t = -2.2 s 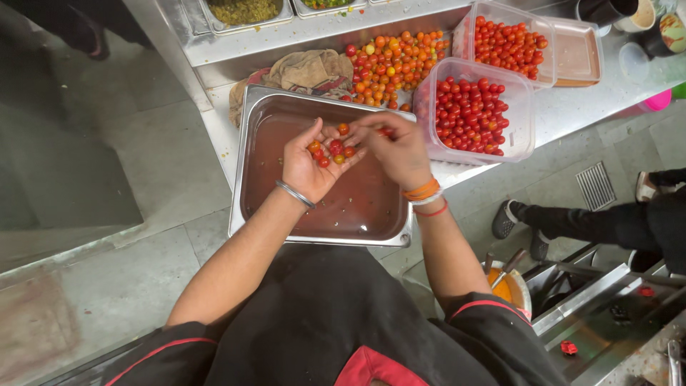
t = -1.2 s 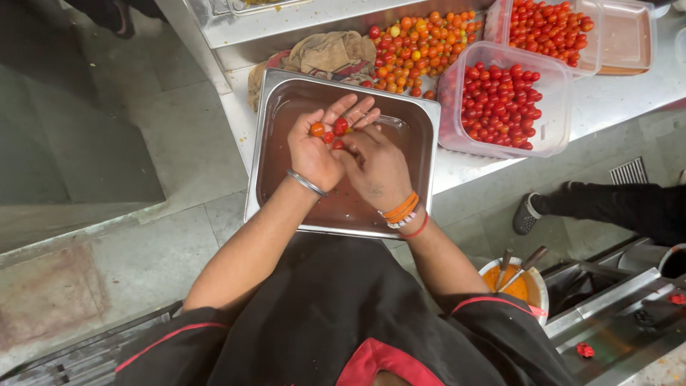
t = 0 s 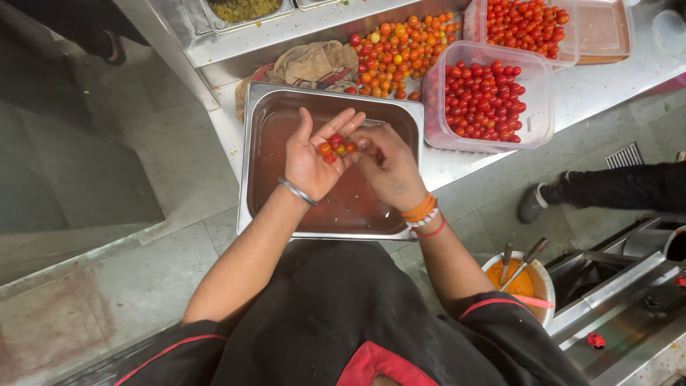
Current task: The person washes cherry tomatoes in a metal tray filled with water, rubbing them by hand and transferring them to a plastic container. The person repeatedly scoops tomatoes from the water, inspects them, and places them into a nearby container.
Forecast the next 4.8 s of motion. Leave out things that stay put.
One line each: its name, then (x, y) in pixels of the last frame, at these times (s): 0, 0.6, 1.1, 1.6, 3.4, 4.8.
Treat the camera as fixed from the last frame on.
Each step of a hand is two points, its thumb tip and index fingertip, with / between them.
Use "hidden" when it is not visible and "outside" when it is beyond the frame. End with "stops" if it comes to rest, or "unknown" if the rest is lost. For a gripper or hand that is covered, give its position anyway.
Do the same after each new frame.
handful of cherry tomatoes: hidden hidden hidden hidden (323, 202) (327, 147)
left hand: (301, 107)/(354, 111) (330, 121)/(349, 137) (360, 123)/(353, 132) (327, 162)/(318, 136) (307, 164)/(307, 174) (307, 117)/(326, 113)
right hand: (360, 156)/(355, 138) (396, 133)/(386, 115) (415, 126)/(408, 117) (346, 164)/(346, 136) (334, 152)/(319, 155) (343, 139)/(326, 115)

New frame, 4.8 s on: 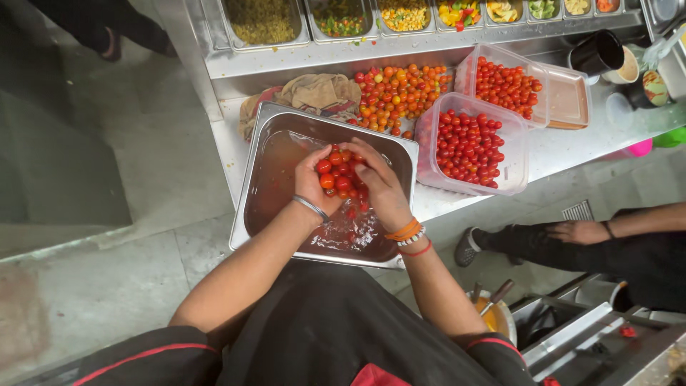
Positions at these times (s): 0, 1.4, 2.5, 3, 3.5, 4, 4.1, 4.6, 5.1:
right hand: (361, 170)/(348, 147) (390, 179)/(388, 170) (354, 196)/(363, 182) (361, 183)/(367, 177) (396, 178)/(384, 177) (365, 178)/(369, 174) (384, 173)/(376, 170) (378, 172)/(379, 164) (440, 140)/(439, 129)

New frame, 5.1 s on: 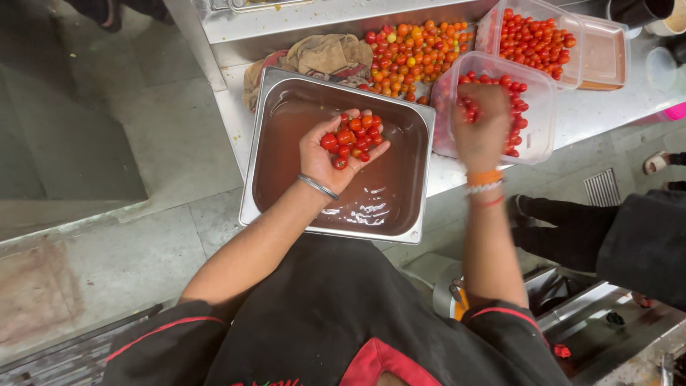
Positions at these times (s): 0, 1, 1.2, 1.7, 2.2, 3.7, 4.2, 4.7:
left hand: (335, 119)/(352, 114) (338, 117)/(357, 118) (340, 118)/(361, 119) (335, 118)/(356, 117) (336, 118)/(357, 118) (333, 118)/(356, 116) (334, 121)/(356, 120) (340, 122)/(360, 126)
right hand: (455, 104)/(455, 92) (422, 121)/(421, 109) (394, 122)/(388, 119) (422, 119)/(414, 123) (422, 135)/(411, 134) (377, 139)/(381, 123) (394, 123)/(387, 126) (376, 136)/(369, 130)

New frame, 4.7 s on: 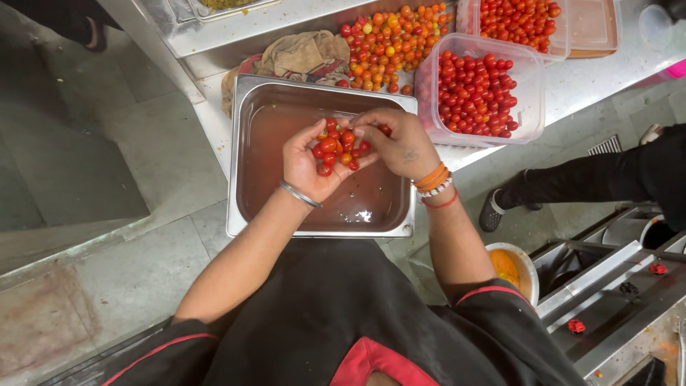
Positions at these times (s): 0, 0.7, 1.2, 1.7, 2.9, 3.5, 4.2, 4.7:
handful of cherry tomatoes: (337, 147) (333, 148) (337, 147) (329, 159) (328, 140) (331, 135) (329, 138) (327, 144)
left hand: (319, 122)/(340, 124) (322, 123)/(341, 122) (325, 123)/(342, 117) (309, 111)/(347, 116) (305, 115)/(327, 114) (311, 114)/(339, 117) (308, 115)/(329, 114) (307, 115)/(327, 116)
right hand: (357, 132)/(349, 128) (390, 127)/(381, 131) (366, 133)/(356, 128) (330, 157)/(325, 147) (377, 155)/(362, 160) (322, 161)/(317, 149) (386, 131)/(372, 137) (410, 66)/(402, 68)

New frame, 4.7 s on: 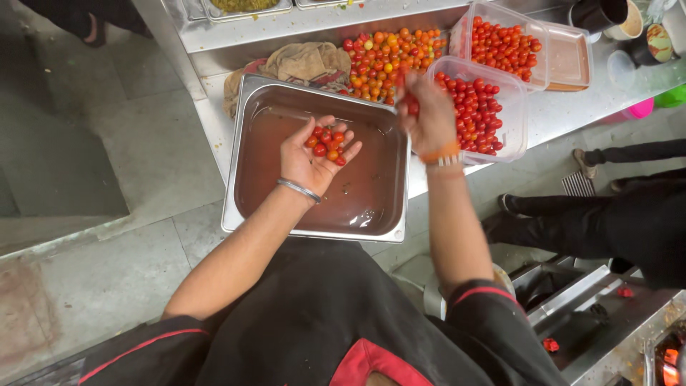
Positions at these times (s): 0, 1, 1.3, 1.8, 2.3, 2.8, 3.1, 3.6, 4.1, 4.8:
handful of cherry tomatoes: (327, 145) (328, 139) (335, 148) (334, 145) (338, 159) (332, 151) (339, 158) stops
left hand: (309, 116)/(329, 118) (307, 118)/(331, 109) (320, 123)/(348, 112) (318, 120)/(338, 106) (316, 112)/(356, 121) (329, 130)/(340, 125) (331, 132)/(343, 138) (337, 148)/(349, 138) (335, 126)/(353, 138) (315, 119)/(352, 139)
right hand: (411, 76)/(403, 78) (396, 139)/(378, 131) (354, 143)/(354, 132) (404, 116)/(385, 117) (337, 154)/(340, 147) (468, 90)/(473, 82) (373, 136)/(373, 121) (361, 149)/(354, 137) (351, 145)/(349, 139) (365, 134)/(356, 136)

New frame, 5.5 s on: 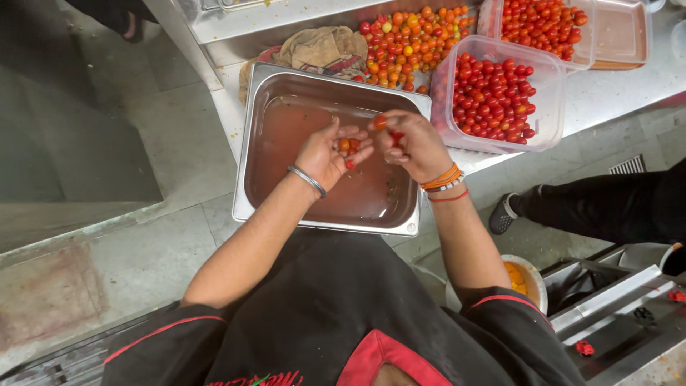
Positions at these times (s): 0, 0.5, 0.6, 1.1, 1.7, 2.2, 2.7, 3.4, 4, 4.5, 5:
handful of cherry tomatoes: (348, 149) (354, 157) (357, 155) (403, 89) hidden hidden hidden hidden hidden hidden hidden
handful of cherry tomatoes: hidden hidden hidden hidden hidden hidden hidden hidden (348, 174) (332, 137) (340, 131)
left hand: (335, 118)/(355, 130) (349, 131)/(356, 141) (347, 129)/(355, 140) (402, 61)/(409, 79) outside/(428, 9) (328, 132)/(324, 115) (318, 151)/(315, 141) (343, 165)/(328, 170) (343, 141)/(353, 155) (324, 111)/(342, 113) (315, 100)/(339, 103)
right hand: (390, 124)/(375, 128) (479, 81)/(465, 75) (491, 86)/(485, 78) (451, 169)/(451, 161) (454, 180)/(452, 173) (353, 149)/(358, 113) (352, 163)/(360, 152) (344, 166)/(352, 172) (359, 143)/(347, 153) (329, 124)/(334, 106) (377, 125)/(357, 106)

